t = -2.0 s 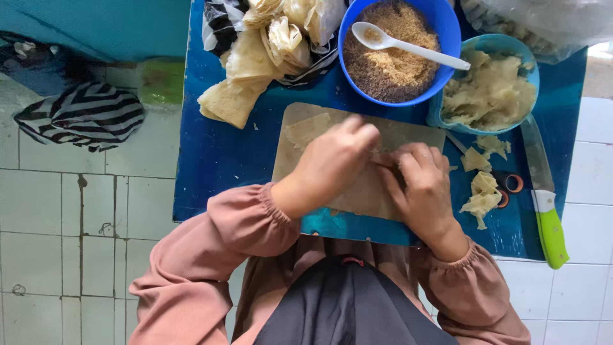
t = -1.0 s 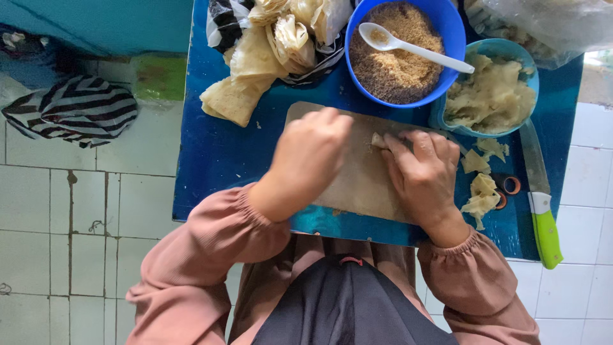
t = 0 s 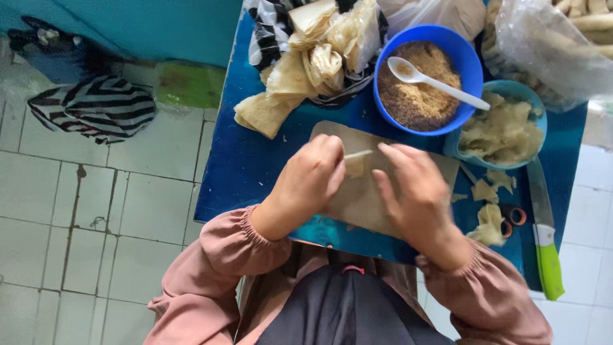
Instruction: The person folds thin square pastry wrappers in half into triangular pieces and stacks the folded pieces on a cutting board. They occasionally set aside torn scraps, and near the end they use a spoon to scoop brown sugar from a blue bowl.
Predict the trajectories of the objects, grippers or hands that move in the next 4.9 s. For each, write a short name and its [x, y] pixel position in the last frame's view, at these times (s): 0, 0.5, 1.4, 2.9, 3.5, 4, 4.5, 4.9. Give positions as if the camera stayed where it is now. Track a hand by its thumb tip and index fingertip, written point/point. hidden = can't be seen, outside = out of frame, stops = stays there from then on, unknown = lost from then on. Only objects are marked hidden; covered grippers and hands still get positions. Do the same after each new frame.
thin pastry wrapper: [352, 165] [381, 201] [363, 178] [369, 180] [371, 187] [369, 187] [365, 189] [370, 187]
left hand: [345, 162]/[338, 156] [362, 199]/[358, 194] [387, 212]/[380, 199] [361, 181]/[355, 171] [357, 184]/[353, 170] [358, 186]/[352, 170] [360, 186]/[352, 183] [362, 183]/[346, 177]
right hand: [380, 171]/[386, 147] [404, 192]/[411, 181] [394, 206]/[386, 203] [373, 200]/[375, 195] [448, 154]/[453, 144] [428, 173]/[432, 151] [397, 196]/[373, 164] [452, 190]/[445, 154]

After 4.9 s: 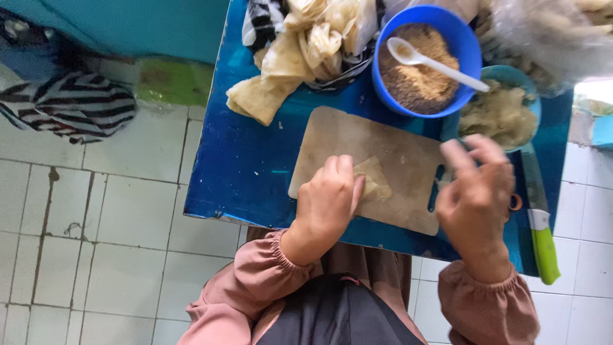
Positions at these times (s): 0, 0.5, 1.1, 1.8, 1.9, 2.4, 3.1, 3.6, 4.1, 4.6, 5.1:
white plastic spoon: [436, 65] [436, 65] [459, 64] [492, 113] [464, 153] [385, 209] [457, 52] stops
left hand: [363, 177]/[347, 171] [360, 179]/[350, 176] [362, 177]/[353, 177] [353, 180]/[348, 177] [352, 180]/[346, 178] [354, 180]/[351, 174] [366, 184]/[360, 182] [367, 188]/[360, 184] [360, 199]/[358, 188] [354, 198]/[358, 188] [349, 192]/[358, 184]
right hand: [453, 181]/[446, 144] [472, 127]/[483, 111] [493, 67]/[491, 63] [527, 113]/[500, 115] [501, 151]/[477, 153] [392, 234]/[389, 221] [464, 114]/[469, 112] [392, 193]/[395, 186] [374, 208]/[375, 190] [369, 201]/[375, 190] [375, 187]/[379, 181]

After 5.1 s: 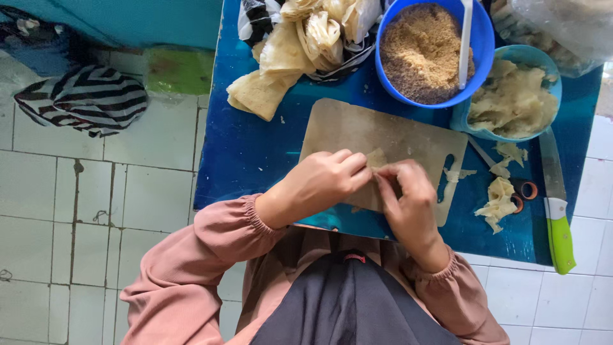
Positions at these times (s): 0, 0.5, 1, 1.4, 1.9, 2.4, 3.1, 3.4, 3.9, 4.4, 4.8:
thin pastry wrapper: [375, 163] [378, 161] [376, 163] [375, 160] [374, 157] [376, 145] [379, 156] [375, 154] hidden hidden hidden
stack of pastry wrappers: [256, 94] [256, 94] [256, 94] [256, 94] [256, 94] [256, 94] [256, 94] [256, 94] [256, 94] [256, 94] [265, 82]
left hand: [351, 182]/[361, 174] [365, 169]/[361, 166] [361, 180]/[362, 174] [369, 164]/[362, 160] [353, 181]/[367, 147] [337, 164]/[354, 128] [310, 164]/[313, 137] [311, 166]/[312, 138] [251, 101]/[221, 67] [254, 73]/[240, 39] [294, 61]/[289, 23]
right hand: [378, 177]/[382, 171] [382, 176]/[384, 172] [380, 181]/[384, 174] [381, 173]/[380, 167] [381, 181]/[382, 159] [385, 170]/[390, 145] [381, 162]/[385, 151] [377, 160]/[381, 153] [534, 143]/[536, 140] [360, 152]/[352, 138] [338, 186]/[325, 170]

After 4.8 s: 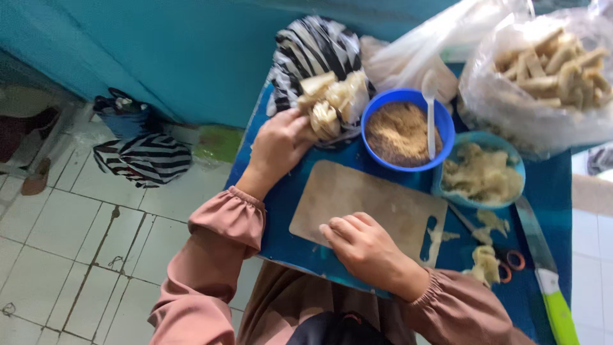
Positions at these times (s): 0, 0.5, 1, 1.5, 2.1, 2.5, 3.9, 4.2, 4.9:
stack of pastry wrappers: [281, 149] [292, 142] [345, 211] [317, 213] [322, 211] [321, 211] [307, 199] [313, 180] [310, 208]
thin pastry wrapper: hidden hidden hidden hidden hidden hidden [336, 189] [335, 186] [321, 191]
left hand: [311, 143]/[309, 117] [288, 122]/[286, 117] [341, 215]/[336, 197] [293, 191]/[340, 178] [315, 209]/[336, 179] [334, 225]/[329, 195] [319, 199]/[311, 179] [318, 183]/[314, 164] [307, 211]/[317, 175]
right hand: [336, 246]/[324, 229] [331, 256]/[320, 238] [354, 221]/[352, 201] [333, 226]/[332, 207] [351, 216]/[342, 209] [336, 235]/[334, 226] [355, 192]/[356, 189] [347, 186]/[355, 172] [322, 218]/[322, 218]

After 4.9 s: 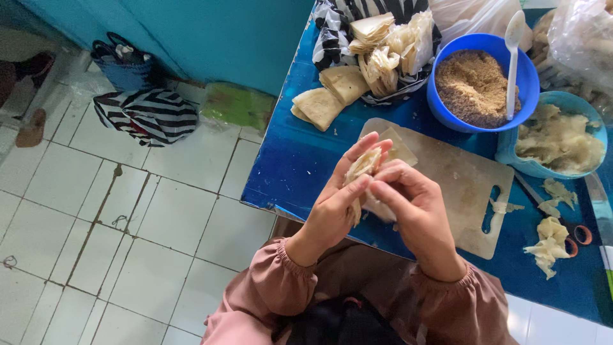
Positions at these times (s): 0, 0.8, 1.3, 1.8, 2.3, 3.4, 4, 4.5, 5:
stack of pastry wrappers: [362, 172] [375, 179] [333, 161] [323, 182] stops
folded pastry wrapper bundle: hidden hidden [401, 187] [388, 195] [545, 204] [533, 210] stops
thin pastry wrapper: hidden hidden hidden hidden [385, 196] [401, 231] [422, 213] [413, 211] [405, 206]
thin pastry wrapper: hidden hidden hidden hidden hidden hidden [379, 220] [391, 216] [375, 217]
left hand: [362, 176]/[373, 135] [364, 189]/[380, 149] [323, 157]/[331, 135] [375, 188]/[376, 177] [361, 196]/[373, 186] [385, 222]/[385, 215] [392, 227]/[385, 216] [407, 220]/[400, 209] [370, 186]/[369, 181]
right hand: [375, 185]/[374, 185] [369, 212]/[378, 199] [425, 194]/[420, 185] [399, 195]/[402, 192] [531, 222]/[550, 211] [427, 228]/[419, 223] [446, 226]/[443, 218] [417, 225]/[419, 216] [435, 201]/[432, 196]

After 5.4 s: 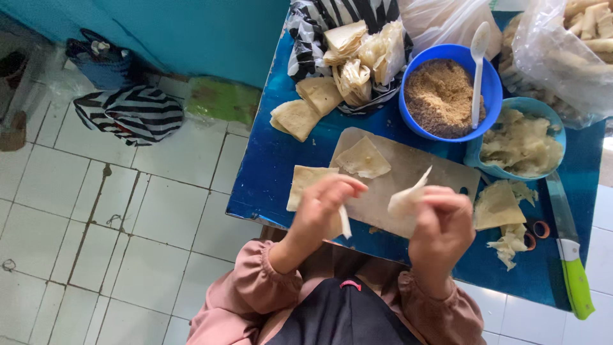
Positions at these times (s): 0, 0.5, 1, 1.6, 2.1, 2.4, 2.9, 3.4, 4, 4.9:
thin pastry wrapper: [408, 195] [361, 195] [365, 158] [358, 165] [353, 156] stops
thin pastry wrapper: [341, 220] hidden hidden hidden [348, 177] [367, 202] [347, 185] [323, 176] [355, 189] [363, 178]
left hand: [345, 191]/[357, 189] [359, 191]/[363, 189] [358, 168]/[348, 174] [350, 161]/[336, 164] [345, 176]/[346, 156] [357, 190]/[369, 180] [351, 185]/[342, 181] [338, 169]/[342, 159] [334, 175]/[349, 166] [333, 178]/[333, 174]
right hand: [406, 203]/[416, 196] [383, 182]/[376, 182] [382, 162]/[383, 144] [375, 170]/[378, 166] [373, 178]/[374, 169] [378, 186]/[375, 178] [369, 175]/[376, 154] [367, 164]/[369, 157] [369, 179]/[374, 168] [398, 170]/[378, 165]

